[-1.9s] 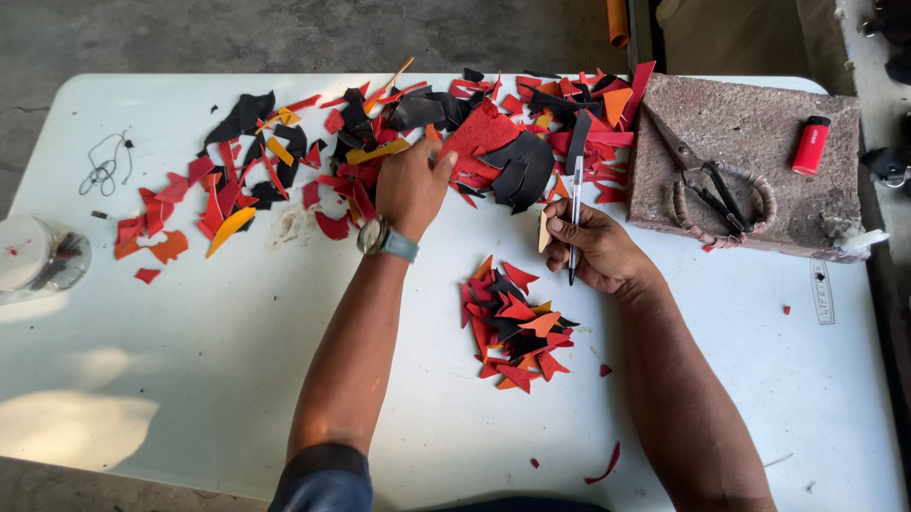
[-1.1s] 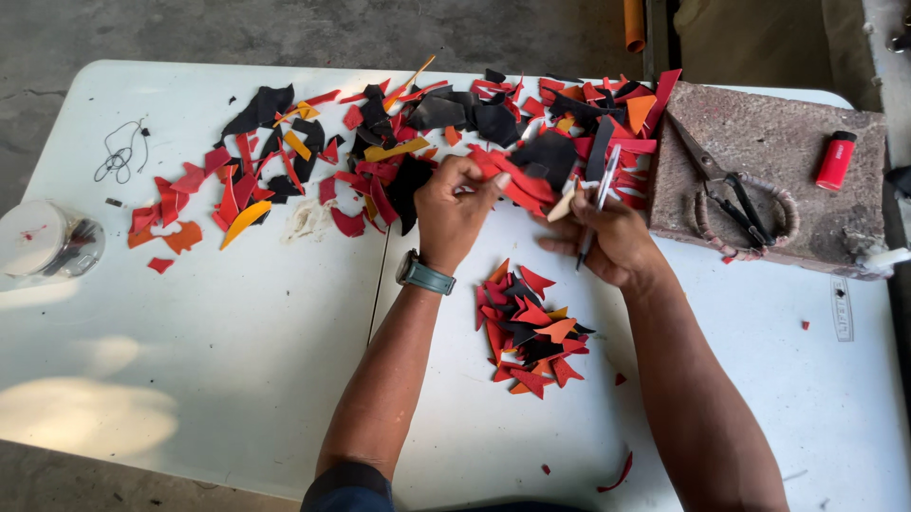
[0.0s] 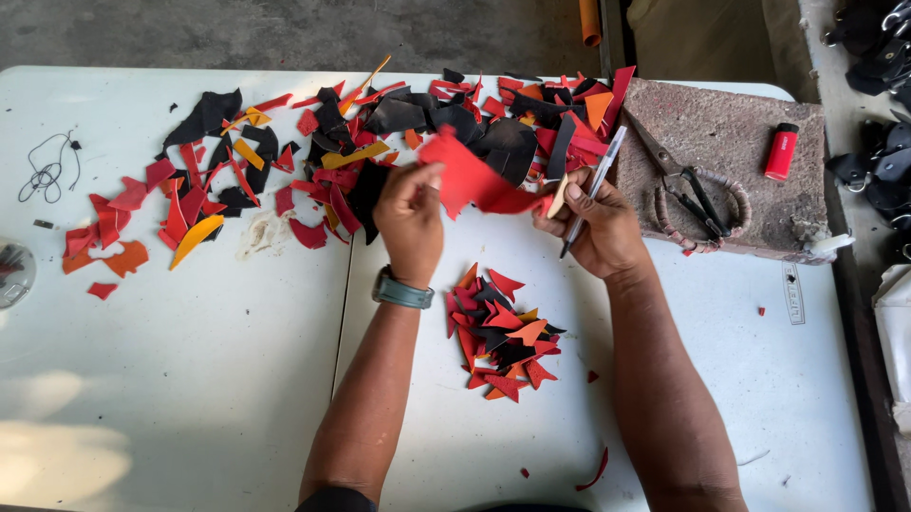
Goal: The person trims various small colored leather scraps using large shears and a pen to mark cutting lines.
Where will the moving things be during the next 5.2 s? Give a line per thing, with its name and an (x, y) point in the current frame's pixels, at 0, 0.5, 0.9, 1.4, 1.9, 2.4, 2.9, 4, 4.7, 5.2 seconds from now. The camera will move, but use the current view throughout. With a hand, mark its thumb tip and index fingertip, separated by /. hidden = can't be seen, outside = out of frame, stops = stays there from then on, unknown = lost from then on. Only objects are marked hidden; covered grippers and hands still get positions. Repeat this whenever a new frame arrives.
white ballpoint pen: (594, 191) (575, 194) (566, 203) (594, 184) (648, 163) (619, 179) (667, 166) (626, 180) (634, 175) (532, 199)
small beige notched template: (557, 196) (545, 223) (532, 225) (558, 213) (597, 186) (573, 212) (607, 195) (582, 199) (593, 177) (512, 228)
large red leather strip: (477, 181) (448, 179) (461, 182) (475, 190) (560, 159) (540, 219) (568, 178) (546, 199) (476, 179) (469, 183)
left hand: (435, 176)/(438, 162) (423, 188)/(414, 161) (443, 197)/(431, 172) (416, 183)/(401, 159) (481, 217)/(480, 212) (564, 181)/(543, 106) (510, 210)/(530, 201) (527, 242)/(541, 222) (508, 222)/(497, 187) (505, 228)/(488, 200)
right hand: (575, 185)/(564, 183) (546, 211)/(543, 212) (538, 211)/(532, 211) (562, 196)/(558, 196) (608, 173)/(607, 171) (586, 195)/(582, 197) (624, 178)/(620, 171) (588, 197)/(586, 183) (601, 182)/(603, 165) (517, 220)/(519, 226)

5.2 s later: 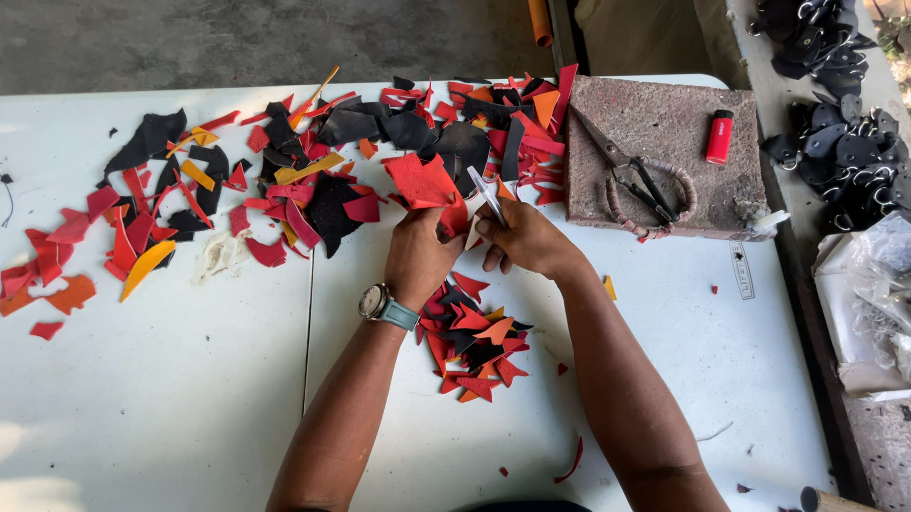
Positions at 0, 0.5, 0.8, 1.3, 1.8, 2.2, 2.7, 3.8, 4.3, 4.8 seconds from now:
white ballpoint pen: (491, 202) (484, 211) (491, 212) (534, 194) (539, 187) (509, 194) (489, 207) (486, 221) (488, 218) (479, 217)
small beige notched template: (474, 232) (472, 240) (476, 246) (499, 213) (498, 209) (486, 230) (472, 255) (473, 258) (470, 256) (460, 252)
large red leather strip: (428, 191) (400, 177) (417, 201) (424, 197) (434, 213) (428, 218) (432, 209) (433, 208) (418, 189) (417, 168)
left hand: (467, 233)/(449, 206) (431, 208)/(401, 172) (464, 259)/(455, 209) (468, 251)/(469, 240) (480, 263)/(468, 255) (478, 274)/(464, 197) (477, 276)/(466, 248) (402, 197)/(413, 165) (422, 198)/(431, 197) (455, 252)/(450, 236)
right hand: (478, 224)/(482, 229) (477, 231)/(478, 235) (480, 233)/(476, 233) (503, 211)/(501, 206) (503, 203)/(508, 196) (490, 239)/(496, 215) (482, 252)/(489, 218) (484, 259)/(481, 233) (479, 261)/(476, 232) (475, 256)/(477, 237)

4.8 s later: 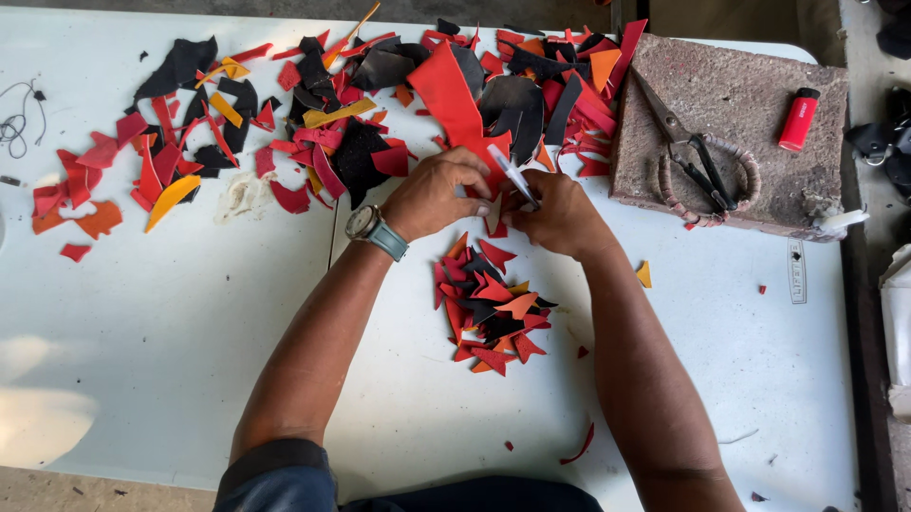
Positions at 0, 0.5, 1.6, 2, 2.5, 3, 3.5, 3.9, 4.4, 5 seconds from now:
white ballpoint pen: (517, 179) (512, 182) (533, 187) (556, 179) (643, 134) (633, 134) (610, 137) (608, 140) (603, 140) (588, 145)
small beige notched template: (492, 215) (499, 216) (522, 229) (535, 222) (571, 126) (558, 140) (551, 138) (545, 142) (543, 144) (532, 156)
large red leather strip: (460, 118) (470, 130) (357, 88) stops
orange triangular leather scrap: (604, 67) (604, 67) (604, 67) (600, 71) (590, 109) (579, 119) (566, 114) (559, 122) (557, 124) (544, 139)
left hand: (487, 214)/(484, 196) (459, 121)/(414, 74) (503, 58)/(494, 24) (591, 86)/(581, 67) (562, 108)/(571, 105) (551, 117)/(562, 115) (546, 124)/(548, 103) (538, 135)/(541, 116) (538, 139)/(536, 115) (524, 150)/(521, 138)
right hand: (508, 221)/(512, 201) (500, 233)/(514, 205) (520, 243)/(523, 227) (538, 237)/(539, 220) (581, 133)/(609, 126) (567, 142)/(590, 129) (557, 144)/(559, 146) (556, 146)/(553, 153) (550, 151)/(552, 156) (540, 163)/(542, 166)

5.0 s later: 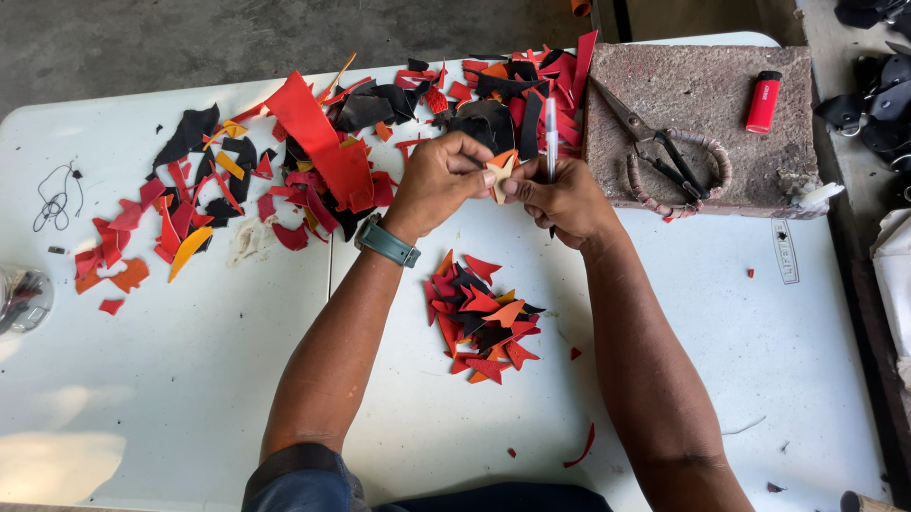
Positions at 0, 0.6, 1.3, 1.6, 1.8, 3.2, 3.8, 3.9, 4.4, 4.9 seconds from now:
white ballpoint pen: (551, 161) (575, 157) (583, 164) (547, 174) (528, 187) (529, 184) (564, 150) (532, 150) (498, 184) (490, 186)
small beige notched template: (500, 178) (486, 214) (487, 218) (491, 216) (492, 215) (492, 211) (494, 211) (495, 211) hidden hidden
orange triangular leather scrap: (503, 162) (490, 199) (489, 203) (491, 202) (490, 203) (493, 202) (489, 212) (489, 213) hidden hidden
left hand: (492, 173)/(488, 161) (480, 213)/(483, 207) (488, 238)/(482, 219) (480, 225)/(479, 227) (479, 222)/(480, 229) (476, 221)/(480, 231) (513, 236)/(509, 234) (526, 234)/(522, 230) (545, 238)/(562, 218) (566, 240)/(561, 216)
right hand: (507, 184)/(510, 186) (574, 128)/(531, 161) (553, 152)/(543, 169) (513, 201)/(517, 197) (503, 221)/(503, 211) (508, 198)/(509, 193) (521, 163)/(526, 158) (505, 178)/(508, 174) (500, 229)/(499, 223) (498, 219)/(496, 215)

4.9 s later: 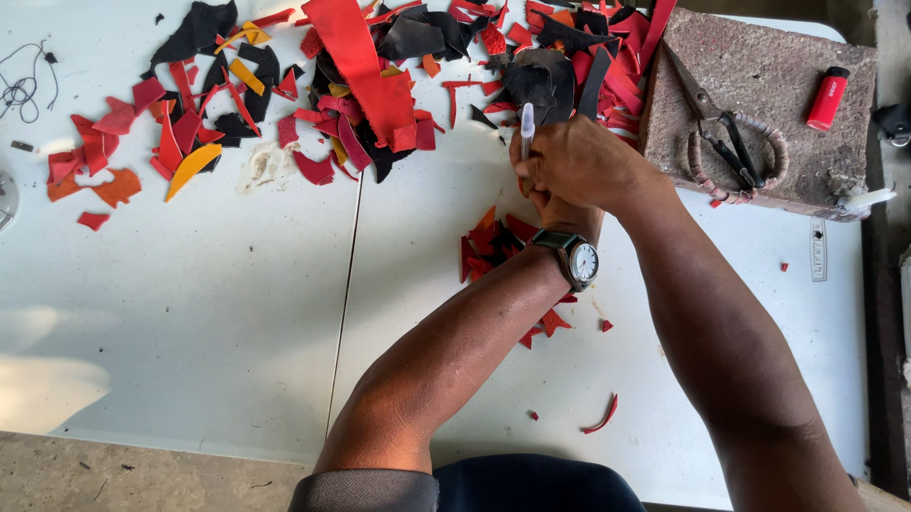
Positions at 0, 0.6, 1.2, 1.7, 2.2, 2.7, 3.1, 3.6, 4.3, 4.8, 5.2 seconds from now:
white ballpoint pen: (527, 138) (531, 117) (548, 117) (552, 114) (564, 109) (578, 107) (585, 175) (579, 178) (645, 142) (578, 167) (578, 167)
small beige notched template: hidden (525, 178) (527, 176) (539, 169) (546, 161) (541, 173) (538, 181) (543, 178) (551, 173) (590, 182) (590, 182)
orange triangular leather scrap: hidden (523, 181) (522, 179) (525, 167) (536, 161) (538, 161) (535, 167) (538, 162) (543, 155) (534, 169) (532, 153)
left hand: (583, 209)/(581, 183) (569, 212)/(563, 195) (531, 220)/(524, 193) (516, 224)/(525, 179) (520, 199)/(522, 198) (519, 187)/(525, 191) (519, 175)/(516, 185) (534, 173)/(521, 174) (522, 175)/(538, 156) (539, 146)/(550, 136) (534, 176)/(520, 147)
right hand: (531, 175)/(526, 172) (522, 144)/(524, 139) (525, 146)/(527, 138) (530, 146)/(533, 140) (541, 143)/(546, 135) (564, 138)/(567, 127) (545, 195)/(550, 187) (545, 193)/(542, 186) (596, 172)/(600, 177) (719, 148)/(732, 130) (720, 173)/(739, 138)

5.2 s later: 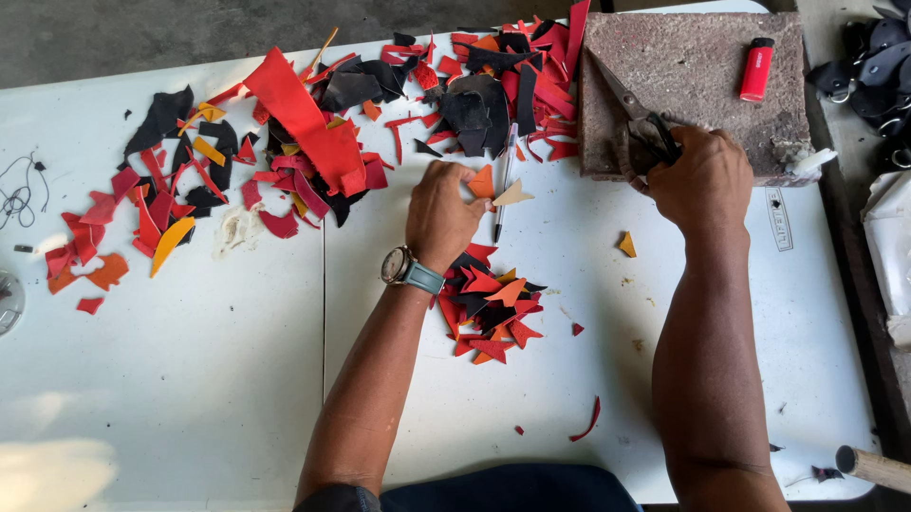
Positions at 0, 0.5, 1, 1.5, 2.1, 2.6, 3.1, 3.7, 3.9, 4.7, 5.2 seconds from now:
orange triangular leather scrap: (481, 182) (449, 108) (464, 105) (451, 75) (450, 86) (461, 88) (461, 89) (477, 104) (482, 112) (489, 114) (488, 125)
large shears with wrapped handles: (645, 122) (589, 140) (511, 169) (502, 171) (495, 175) (502, 174) (505, 170) stops
left hand: (487, 202)/(469, 178) (454, 115)/(447, 113) (480, 110)/(464, 103) (456, 89)/(459, 86) (453, 102)/(430, 62) (466, 98)/(461, 89) (462, 102)/(458, 89) (466, 93)/(469, 99) (473, 97)/(474, 101) (477, 102)/(484, 109) (477, 112)/(484, 118)
right hand: (663, 170)/(673, 135) (522, 198)/(546, 196) (485, 208)/(491, 213) (487, 224)/(493, 225) (482, 227)/(486, 217) (484, 221)/(486, 217) (493, 222)/(500, 224) (491, 224)/(493, 222) (493, 223)/(490, 214) (485, 206)/(503, 231) (496, 211)/(501, 218)

